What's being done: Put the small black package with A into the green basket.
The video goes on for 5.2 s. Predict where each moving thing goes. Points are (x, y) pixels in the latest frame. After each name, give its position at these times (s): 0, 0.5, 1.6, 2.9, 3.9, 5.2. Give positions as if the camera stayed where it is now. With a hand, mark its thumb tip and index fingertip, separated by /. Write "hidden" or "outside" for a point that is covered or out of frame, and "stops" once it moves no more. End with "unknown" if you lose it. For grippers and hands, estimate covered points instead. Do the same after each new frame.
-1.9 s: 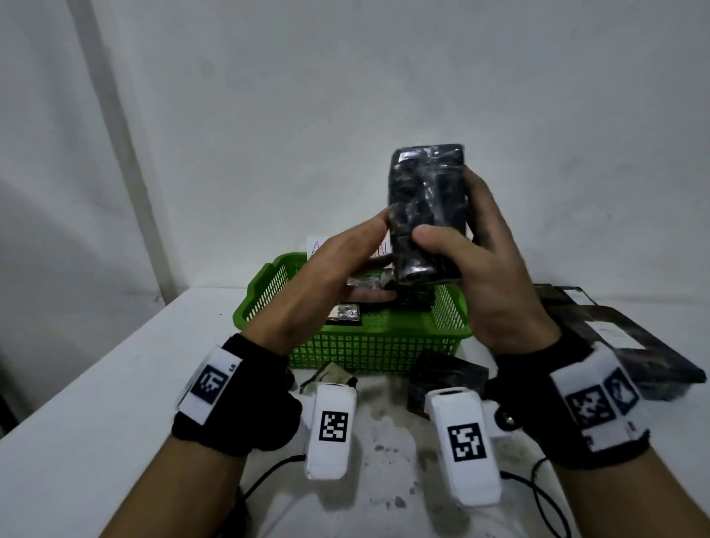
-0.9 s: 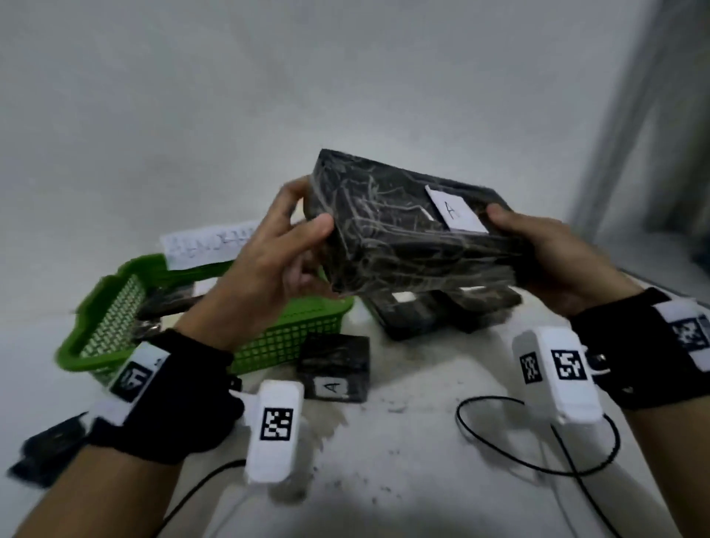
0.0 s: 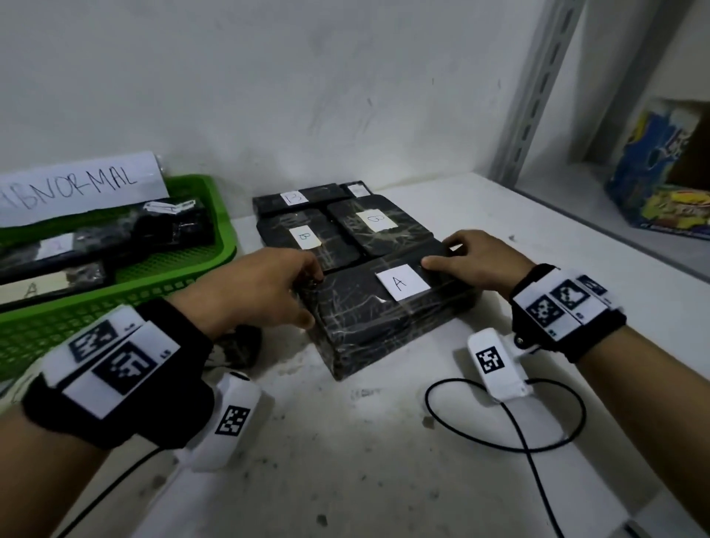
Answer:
large black wrapped package with white A label: (388, 305) (220, 354) stops
small boxy black package with white A label: (238, 345) (238, 345) outside outside outside (20, 167)
left hand: (317, 319)/(325, 275) (163, 301)/(164, 279) outside outside outside outside
right hand: (418, 260)/(439, 248) (198, 331)/(218, 281) outside outside outside outside/(0, 161)

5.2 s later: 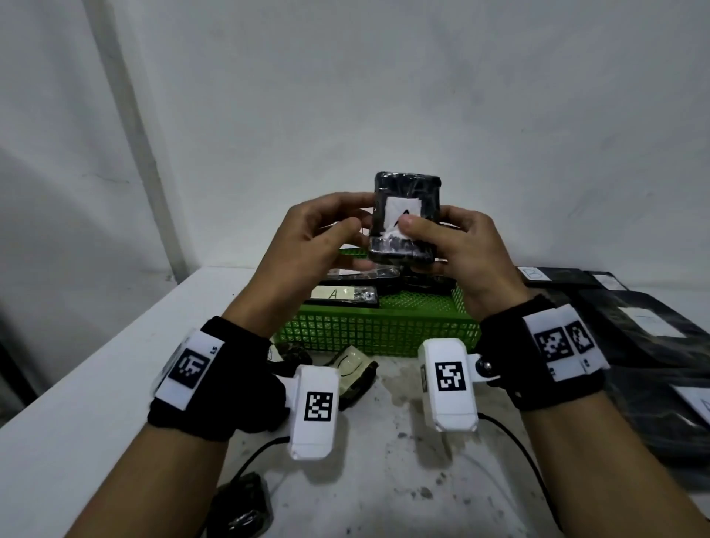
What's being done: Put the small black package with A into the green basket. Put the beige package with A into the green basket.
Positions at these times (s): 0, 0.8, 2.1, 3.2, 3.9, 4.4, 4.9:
small boxy black package with white A label: (405, 217) (406, 219) (390, 234) (395, 244) (401, 240) (433, 287) (428, 285)
left hand: (358, 222)/(383, 202) (374, 215)/(381, 202) (372, 259)/(363, 176) (367, 248)/(387, 226) (362, 219)/(362, 216) (387, 256)/(391, 267) (387, 252)/(391, 263)
right hand: (401, 220)/(406, 213) (404, 218)/(413, 201) (418, 178)/(391, 184) (404, 244)/(412, 181) (398, 261)/(395, 218) (445, 289)/(436, 264) (436, 300)/(425, 255)

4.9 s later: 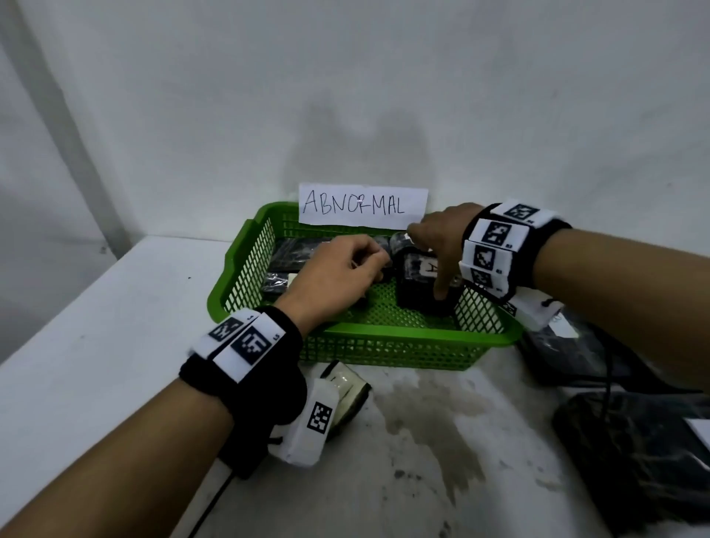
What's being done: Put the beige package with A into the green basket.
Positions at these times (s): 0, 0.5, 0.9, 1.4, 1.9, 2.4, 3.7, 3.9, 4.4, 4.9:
small beige-topped package with curved letter mark: (346, 393) (346, 393) (353, 365) (413, 223) (425, 253) (427, 243) (433, 255) (436, 241) (439, 255) (426, 234)
left hand: (387, 250)/(390, 262) (315, 290)/(335, 303) (325, 363)/(318, 362) (391, 234)/(389, 206) (423, 263)/(411, 243) (419, 264)/(421, 219) (425, 261)/(424, 251) (418, 228)/(421, 226) (421, 254)/(439, 231) (408, 245)/(418, 222)
right hand: (435, 300)/(423, 243) (340, 417)/(307, 365) (322, 415)/(348, 362) (433, 237)/(425, 213) (427, 261)/(441, 238) (457, 228)/(435, 235) (443, 259)/(459, 236) (442, 256)/(460, 210) (456, 253)/(465, 258) (457, 232)/(458, 218)

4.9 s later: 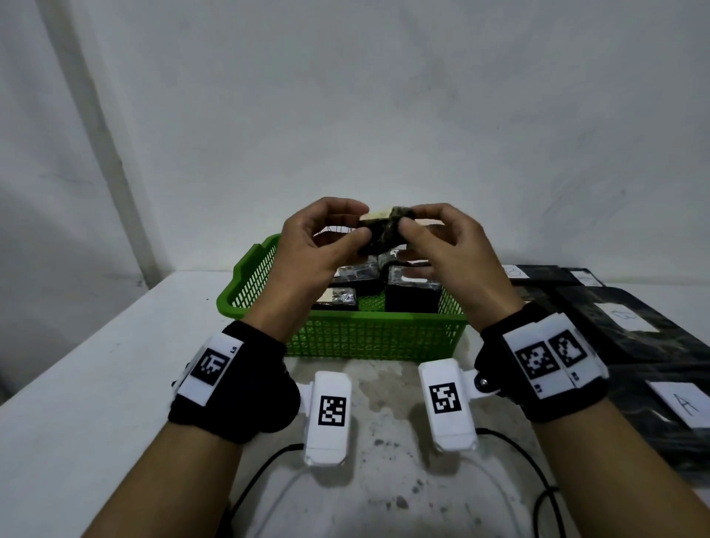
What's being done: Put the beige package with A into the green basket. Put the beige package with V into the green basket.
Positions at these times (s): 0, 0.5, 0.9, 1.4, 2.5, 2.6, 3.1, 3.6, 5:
small beige-topped package with curved letter mark: (385, 230) (410, 237) (394, 218) (410, 234) (385, 220) (382, 220) (379, 236) (356, 235) (371, 286)
left hand: (364, 232)/(367, 212) (364, 230)/(383, 196) (368, 235)/(368, 207) (376, 238)/(387, 209) (382, 249)/(372, 198) (383, 255)/(370, 200) (368, 263)/(368, 213) (351, 239)/(340, 201) (223, 278)/(214, 286)
right hand: (402, 220)/(406, 213) (412, 221)/(406, 214) (406, 208)/(404, 211) (415, 224)/(415, 213) (411, 206)/(395, 219) (404, 221)/(397, 204) (380, 248)/(391, 227) (364, 249)/(367, 232) (235, 355)/(242, 332)

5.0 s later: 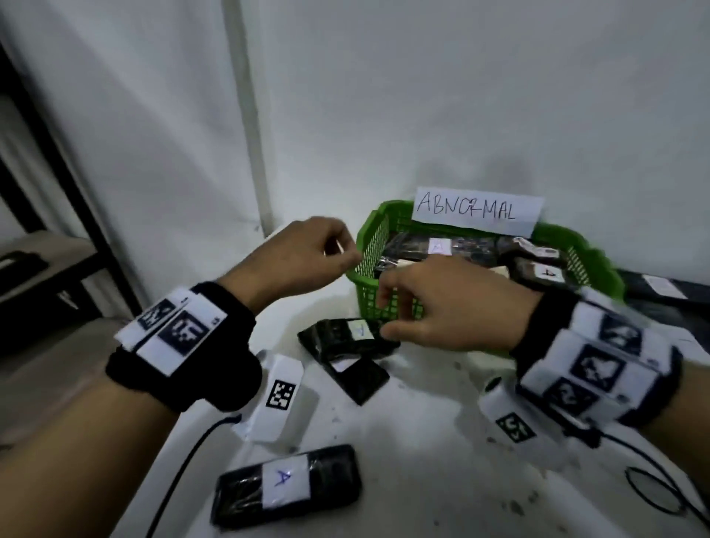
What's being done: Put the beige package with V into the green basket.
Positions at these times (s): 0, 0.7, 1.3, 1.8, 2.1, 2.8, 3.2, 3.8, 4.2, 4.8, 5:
slim black package with beige label and blue A: (355, 336) (410, 252) (598, 223) (600, 229) (598, 235) (605, 239) (602, 240) (598, 236) (601, 243) (596, 236) (599, 236)
left hand: (367, 251)/(357, 257) (376, 259)/(371, 238) (568, 217)/(574, 190) (576, 223)/(580, 199) (574, 207)/(588, 200) (570, 206)/(565, 202) (571, 240)/(567, 208) (563, 225)/(565, 210) (565, 229)/(557, 218) (581, 242)/(568, 204) (571, 244)/(564, 203)
right hand: (378, 330)/(381, 308) (444, 263)/(444, 239) (610, 226)/(614, 214) (599, 227)/(616, 220) (622, 216)/(634, 222) (595, 245)/(626, 205) (582, 247)/(616, 217) (619, 224)/(632, 196) (602, 229)/(618, 227) (601, 239)/(629, 210) (607, 242)/(640, 219)

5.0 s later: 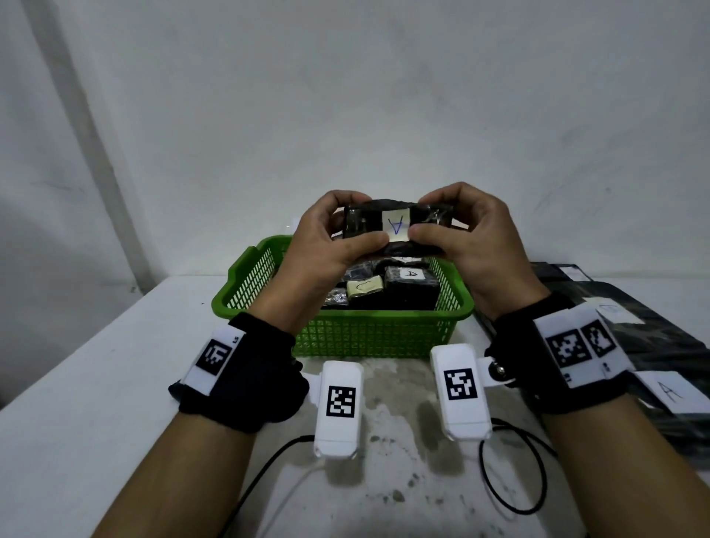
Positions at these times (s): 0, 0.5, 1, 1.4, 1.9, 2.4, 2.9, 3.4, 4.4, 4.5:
slim black package with beige label and blue A: (396, 226) (399, 230) (398, 221) (412, 227) (422, 222) (398, 231) (413, 213) (406, 232) (295, 287) (289, 300)
left hand: (385, 239)/(372, 207) (374, 219)/(378, 200) (381, 215)/(392, 210) (372, 220)/(380, 214) (372, 220)/(374, 205) (373, 224)/(378, 212) (383, 242)/(389, 202) (371, 227)/(373, 212) (224, 252)/(233, 264) (229, 257)/(235, 267)
right hand: (407, 231)/(421, 208) (405, 237)/(411, 191) (400, 230)/(402, 193) (434, 215)/(416, 196) (420, 217)/(430, 200) (388, 234)/(387, 209) (435, 214)/(418, 197) (420, 228)/(430, 205) (282, 311)/(288, 294) (286, 324)/(289, 307)

